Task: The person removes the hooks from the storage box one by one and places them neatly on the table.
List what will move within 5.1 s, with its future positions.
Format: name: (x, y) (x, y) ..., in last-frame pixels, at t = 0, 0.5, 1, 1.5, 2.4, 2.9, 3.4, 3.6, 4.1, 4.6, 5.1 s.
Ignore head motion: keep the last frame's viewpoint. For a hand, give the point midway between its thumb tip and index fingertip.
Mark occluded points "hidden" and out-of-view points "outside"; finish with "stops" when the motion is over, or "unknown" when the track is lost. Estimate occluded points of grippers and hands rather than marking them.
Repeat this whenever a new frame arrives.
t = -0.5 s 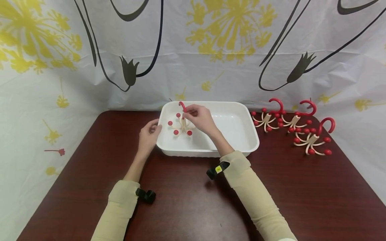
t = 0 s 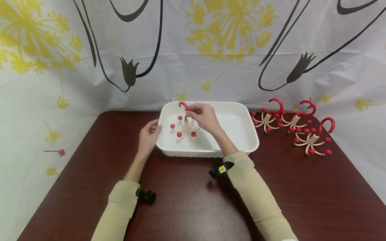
beige multi-prong hanger with red hook and ball tips: (186, 125) (195, 117) (212, 112) (231, 114) (266, 118) (276, 125) (282, 131) (282, 134) (282, 137) stops
right hand: (190, 112) (201, 104) (219, 99) (239, 101) (275, 104) (287, 111) (293, 118) (294, 120) (295, 125) (296, 126) (299, 128)

